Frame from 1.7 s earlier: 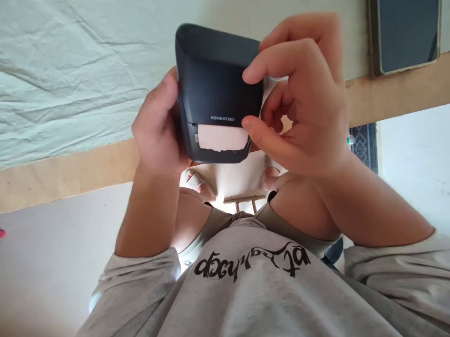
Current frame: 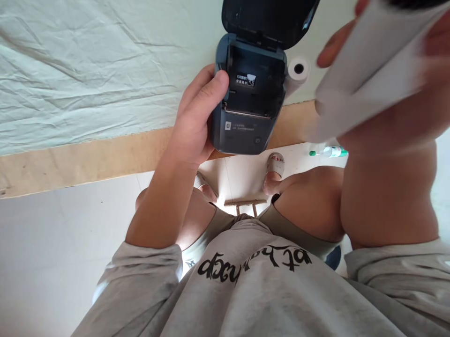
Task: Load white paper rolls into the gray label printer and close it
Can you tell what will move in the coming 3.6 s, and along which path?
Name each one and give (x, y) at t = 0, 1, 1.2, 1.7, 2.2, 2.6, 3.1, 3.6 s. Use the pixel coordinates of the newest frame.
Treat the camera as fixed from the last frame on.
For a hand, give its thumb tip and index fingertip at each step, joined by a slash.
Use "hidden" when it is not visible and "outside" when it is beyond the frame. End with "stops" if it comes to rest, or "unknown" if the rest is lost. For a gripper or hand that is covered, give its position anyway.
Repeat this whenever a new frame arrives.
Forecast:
white paper roll with wide black core: (373, 61) (348, 48) (348, 48) (348, 48) (348, 48) (348, 48) (348, 48) hidden
white paper roll with narrow core: (295, 75) (295, 75) (295, 75) (308, 82) hidden (284, 49) (265, 92) (269, 97)
left hand: (222, 65)/(239, 76) (225, 69)/(254, 68) (226, 66)/(246, 74) (228, 68)/(252, 54) (226, 68)/(246, 71) (229, 70)/(253, 67) (240, 89)/(246, 57) (248, 140)/(244, 44)

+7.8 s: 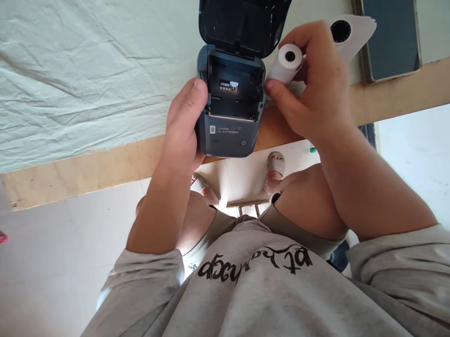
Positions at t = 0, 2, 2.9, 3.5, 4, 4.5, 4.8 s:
gray label printer: hidden (231, 97) (233, 97) (229, 103) (225, 99) (236, 97) (237, 107)
white paper roll with wide black core: (347, 36) (319, 65) (302, 53) (235, 83) (227, 106) (236, 112) (235, 140)
white paper roll with narrow core: (285, 66) (276, 63) (276, 63) (276, 63) (276, 63) (276, 63) hidden
right hand: (273, 90)/(276, 59) (299, 86)/(307, 55) (301, 78)/(321, 21) (245, 97)/(240, 96) (233, 130)/(237, 129) unknown

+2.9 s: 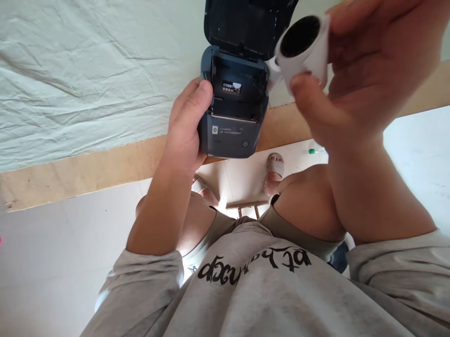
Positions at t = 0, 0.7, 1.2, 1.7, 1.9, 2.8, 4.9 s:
gray label printer: (235, 97) (231, 103) (228, 99) (239, 97) (240, 107) (236, 107) (236, 113)
white paper roll with wide black core: (304, 54) (238, 84) (229, 106) (238, 112) (237, 140) (231, 138) (228, 128)
left hand: (207, 76)/(227, 85) (209, 84)/(233, 83) (210, 103)/(215, 70) (233, 135)/(221, 61) (230, 126)/(222, 67) (217, 100)/(231, 87) (201, 77)/(228, 94)
right hand: (303, 79)/(324, 23) (248, 97)/(242, 96) (236, 130)/(239, 129) (314, 58)/outside (265, 111)/(263, 67) (249, 128)/(252, 78) (262, 128)/(264, 74)

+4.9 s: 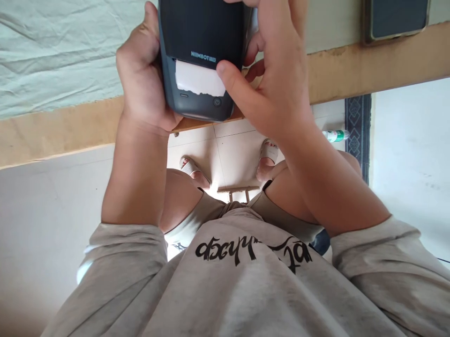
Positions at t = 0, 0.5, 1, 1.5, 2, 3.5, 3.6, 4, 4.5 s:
gray label printer: (202, 51) (201, 48) (196, 28) (180, 19) (186, 18) (189, 21) stops
white paper roll with wide black core: (198, 79) (196, 74) (193, 73) (181, 70) (192, 66) hidden outside outside outside
left hand: outside/(185, 16) outside/(185, 14) outside/(179, 1) (147, 14)/(158, 19) outside/(165, 3) outside outside outside outside
right hand: (231, 72)/outside (230, 70)/outside (221, 64)/outside (193, 62)/outside (198, 39)/outside unknown

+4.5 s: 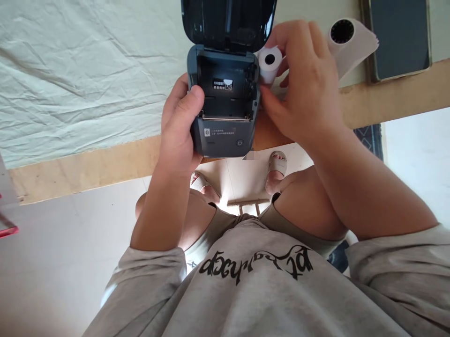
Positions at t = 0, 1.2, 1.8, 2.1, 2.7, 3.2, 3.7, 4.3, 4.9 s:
gray label printer: (224, 96) (224, 98) (224, 98) (224, 98) (222, 100) (221, 100) (224, 101) (231, 103) (229, 104)
white paper roll with narrow core: (269, 66) (274, 82) (280, 86) (277, 84) (224, 98) (215, 99) (220, 116) (230, 136) (224, 140)
left hand: (196, 83)/(212, 76) (199, 84)/(215, 83) (200, 84)/(214, 84) (201, 84)/(218, 82) (200, 84)/(210, 82) (198, 86)/(212, 85) (223, 125)/(213, 59) (226, 131)/(215, 62) (217, 103)/(220, 85)
right hand: (274, 90)/(269, 52) (277, 103)/(268, 78) (273, 100)/(271, 75) (279, 104)/(268, 76) (247, 106)/(246, 83) (243, 97)/(238, 99) (240, 137)/(241, 118) (265, 90)/(263, 41) (238, 120)/(240, 57)

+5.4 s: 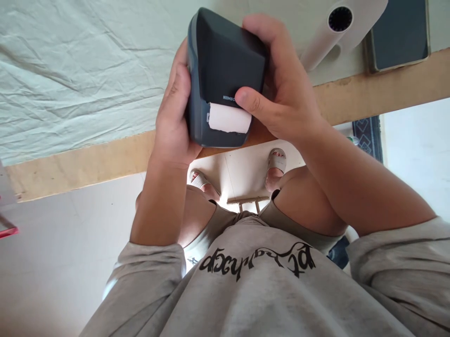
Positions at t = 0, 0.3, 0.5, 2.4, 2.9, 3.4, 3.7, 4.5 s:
gray label printer: (225, 79) (222, 82) (220, 82) hidden (217, 82) (214, 82) stops
white paper roll with narrow core: (229, 118) (223, 118) (220, 118) (237, 102) (295, 33) (268, 61) (262, 69) (262, 71)
left hand: (175, 67)/(206, 17) (176, 62)/(214, 56) (178, 64)/(213, 70) unknown
right hand: (243, 100)/(243, 26) (246, 99)/(239, 30) (240, 108)/(234, 30) (244, 109)/(237, 76) (279, 34)/(279, 47) (264, 86)/(264, 37) (264, 88)/(247, 41) (313, 67)/outside

